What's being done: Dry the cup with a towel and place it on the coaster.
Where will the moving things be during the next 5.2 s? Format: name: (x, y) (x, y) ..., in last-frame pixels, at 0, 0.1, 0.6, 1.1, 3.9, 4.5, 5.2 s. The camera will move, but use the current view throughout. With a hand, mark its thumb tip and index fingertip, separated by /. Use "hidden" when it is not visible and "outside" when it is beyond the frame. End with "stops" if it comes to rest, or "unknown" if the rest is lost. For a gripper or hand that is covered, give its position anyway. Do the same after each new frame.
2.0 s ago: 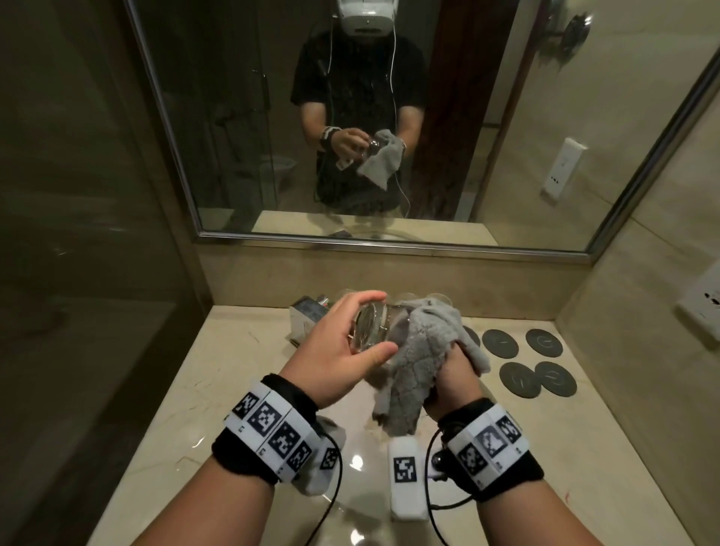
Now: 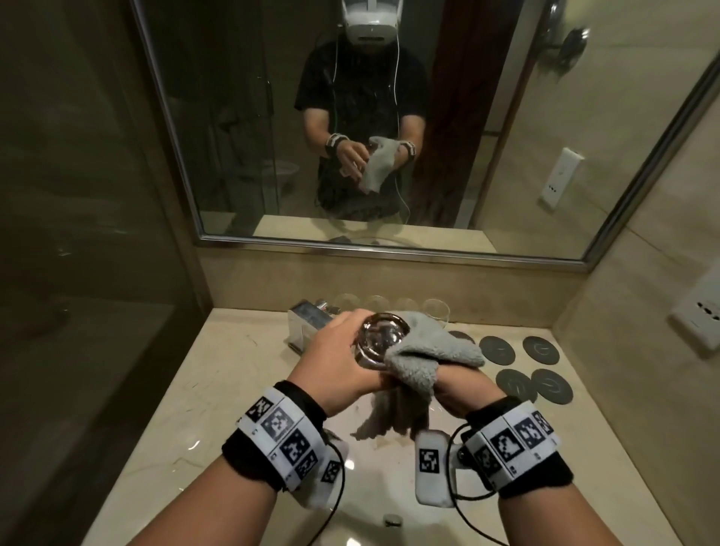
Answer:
grey and purple towel: (421, 360) (416, 364) (414, 357) (442, 352) (445, 270) (458, 272) (436, 355)
clear glass cup: (382, 340) (385, 344) (388, 349) (401, 330) hidden hidden (396, 346)
left hand: (407, 378)/(394, 325) (409, 383)/(399, 326) (405, 371)/(403, 315) (403, 289)/(399, 331) (458, 269)/(452, 251) (431, 278)/(430, 284) (410, 326)/(404, 330)
right hand: (393, 363)/(384, 343) (386, 368)/(379, 350) (392, 349)/(382, 337) (413, 369)/(422, 344) (463, 279)/(451, 261) (457, 286)/(456, 276) (425, 337)/(416, 345)

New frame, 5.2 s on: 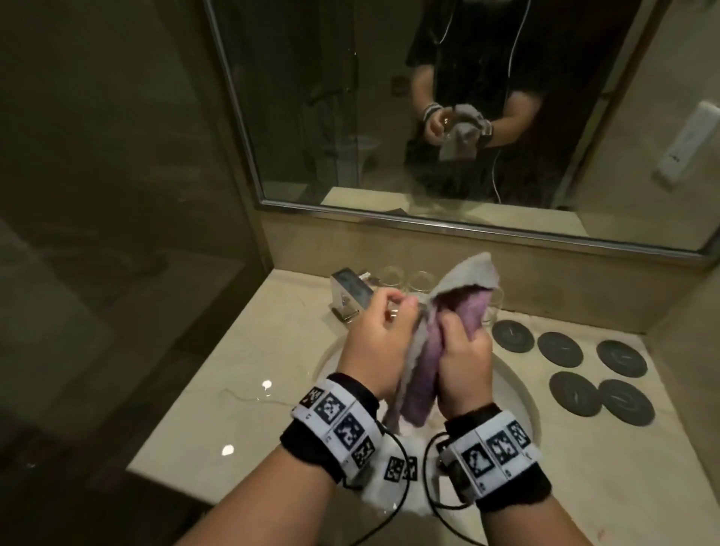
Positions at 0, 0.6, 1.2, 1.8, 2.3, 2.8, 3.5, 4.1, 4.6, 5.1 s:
grey and purple towel: (443, 332) (414, 352) (411, 346) (406, 337) (406, 349) (409, 332) (421, 330) (406, 345) (395, 353) (413, 352)
clear glass cup: (398, 315) (383, 308) (388, 324) (373, 343) (382, 333) (389, 302) (384, 313) (388, 309) (412, 315) (472, 321)
left hand: (413, 296)/(412, 301) (397, 296)/(405, 287) (387, 280)/(391, 273) (368, 282)/(386, 315) (379, 274)/(395, 308) (394, 296)/(397, 279) (356, 279)/(374, 296) (356, 286)/(412, 317) (362, 305)/(392, 324) (389, 305)/(413, 331)
right hand: (434, 311)/(423, 318) (397, 322)/(393, 301) (404, 280)/(389, 292) (390, 315)/(398, 314) (402, 300)/(395, 298) (398, 283)/(377, 297) (411, 279)/(400, 295) (375, 361)/(371, 325) (408, 342)/(420, 288) (452, 341)/(470, 300)

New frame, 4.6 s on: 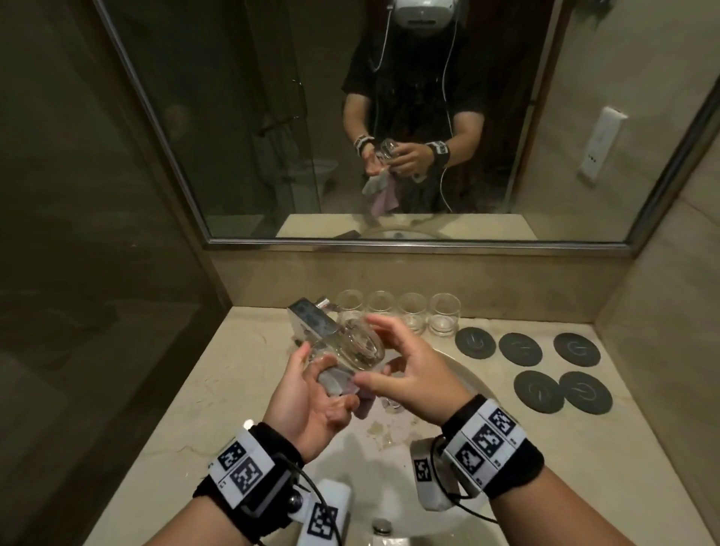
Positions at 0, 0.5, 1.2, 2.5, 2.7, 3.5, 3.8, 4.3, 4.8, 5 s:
grey and purple towel: (349, 385) (370, 380) (367, 388) (329, 391) (327, 389) (316, 294) (275, 196) (345, 154) (386, 171) (383, 182)
clear glass cup: (353, 347) (414, 345) (478, 335) (480, 325) stops
clear glass cup: (444, 314) (444, 314) (444, 314) (442, 311) (446, 301) (353, 263) (335, 185) (278, 40) (309, 48) (307, 66)
left hand: (309, 340)/(344, 354) (340, 335)/(370, 357) (329, 349)/(358, 365) (292, 365)/(323, 372) (287, 362)/(319, 369) (292, 253)/(314, 264) (302, 162)/(316, 169) (248, 11)/(301, 73) (233, 31)/(330, 97) (242, 46)/(322, 110)
right hand: (353, 376)/(363, 317) (403, 364)/(418, 319) (467, 340)/(487, 316) (443, 320)/(446, 325) (450, 313)/(446, 317) (367, 279)/(365, 287) (376, 223)/(357, 218) (405, 146)/(391, 141) (362, 230)/(362, 222) (402, 223)/(396, 204)

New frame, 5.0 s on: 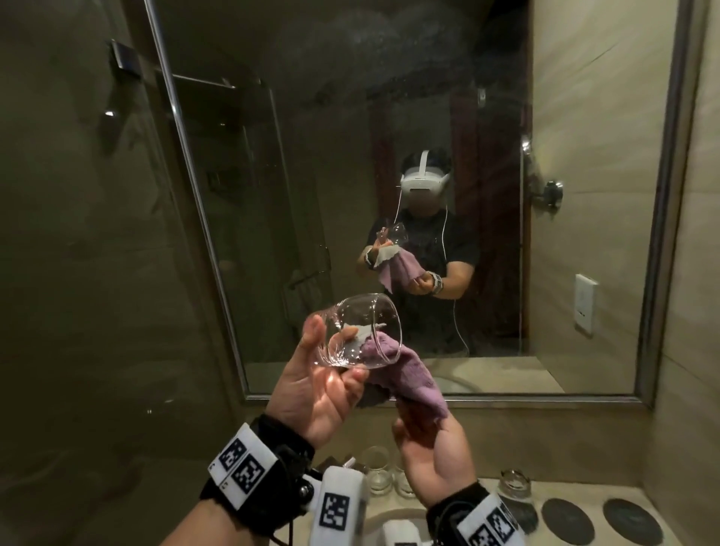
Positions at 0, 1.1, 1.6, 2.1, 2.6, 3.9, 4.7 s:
grey and purple towel: (403, 374) (393, 455) (413, 458) (408, 448) (404, 433) (408, 413) (384, 388)
clear glass cup: (358, 331) (378, 376) (385, 389) (372, 371) (398, 377) (400, 376) (367, 350)
left hand: (326, 330)/(360, 331) (360, 358)/(372, 364) (371, 363)/(378, 369) (369, 347)/(364, 363) (396, 350)/(384, 363) (374, 340)/(379, 349) (329, 311)/(360, 338)
right hand: (420, 396)/(414, 381) (405, 411)/(398, 410) (422, 415)/(395, 420) (406, 417)/(395, 423) (384, 407)/(379, 392) (391, 394)/(386, 382) (372, 367)/(363, 354)

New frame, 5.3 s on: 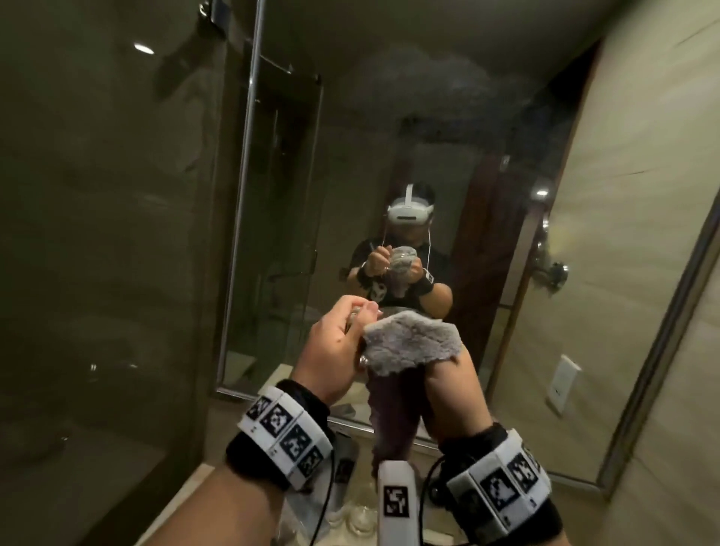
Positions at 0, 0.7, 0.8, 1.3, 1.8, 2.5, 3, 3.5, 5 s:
grey and purple towel: (407, 360) (362, 458) (364, 476) (377, 508) (367, 514) (378, 523) (374, 532) (377, 539) (373, 521)
clear glass cup: (382, 321) (346, 420) (356, 429) (350, 458) (360, 460) (366, 474) (357, 482) (354, 487) (361, 469)
left hand: (371, 301)/(378, 317) (303, 383)/(335, 404) (322, 399)/(338, 411) (331, 455)/(337, 423) (318, 438)/(336, 439) (319, 447)/(341, 442) (326, 483)/(336, 447) (337, 494)/(341, 451) (330, 456)/(345, 436)
right hand: (392, 340)/(381, 330) (357, 445)/(347, 431) (351, 453)/(345, 445) (363, 472)/(350, 463) (358, 485)/(347, 466) (375, 495)/(367, 476) (364, 499)/(360, 478) (360, 505)/(358, 490) (370, 491)/(366, 478)

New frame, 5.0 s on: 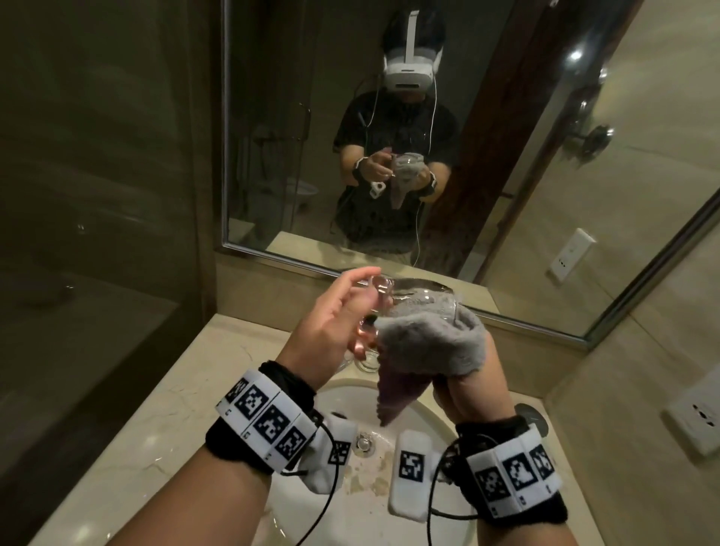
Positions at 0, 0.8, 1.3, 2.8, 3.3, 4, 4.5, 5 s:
grey and purple towel: (425, 349) (424, 352) (438, 335) (451, 347) (445, 359) stops
clear glass cup: (412, 304) (412, 311) (405, 308) (423, 325) (405, 335) (401, 335) (409, 336) (400, 335)
left hand: (383, 289)/(390, 275) (385, 286)/(391, 286) (385, 294)/(386, 285) (409, 309)/(404, 307) (422, 348)/(417, 306) (419, 349)/(411, 305) (407, 320)/(397, 305) (415, 349)/(413, 308)
right hand: (422, 325)/(418, 312) (411, 337)/(408, 319) (416, 325)/(425, 304) (442, 322)/(431, 317) (439, 329)/(417, 326) (447, 327)/(425, 320) (441, 342)/(424, 324) (443, 327)/(421, 330)

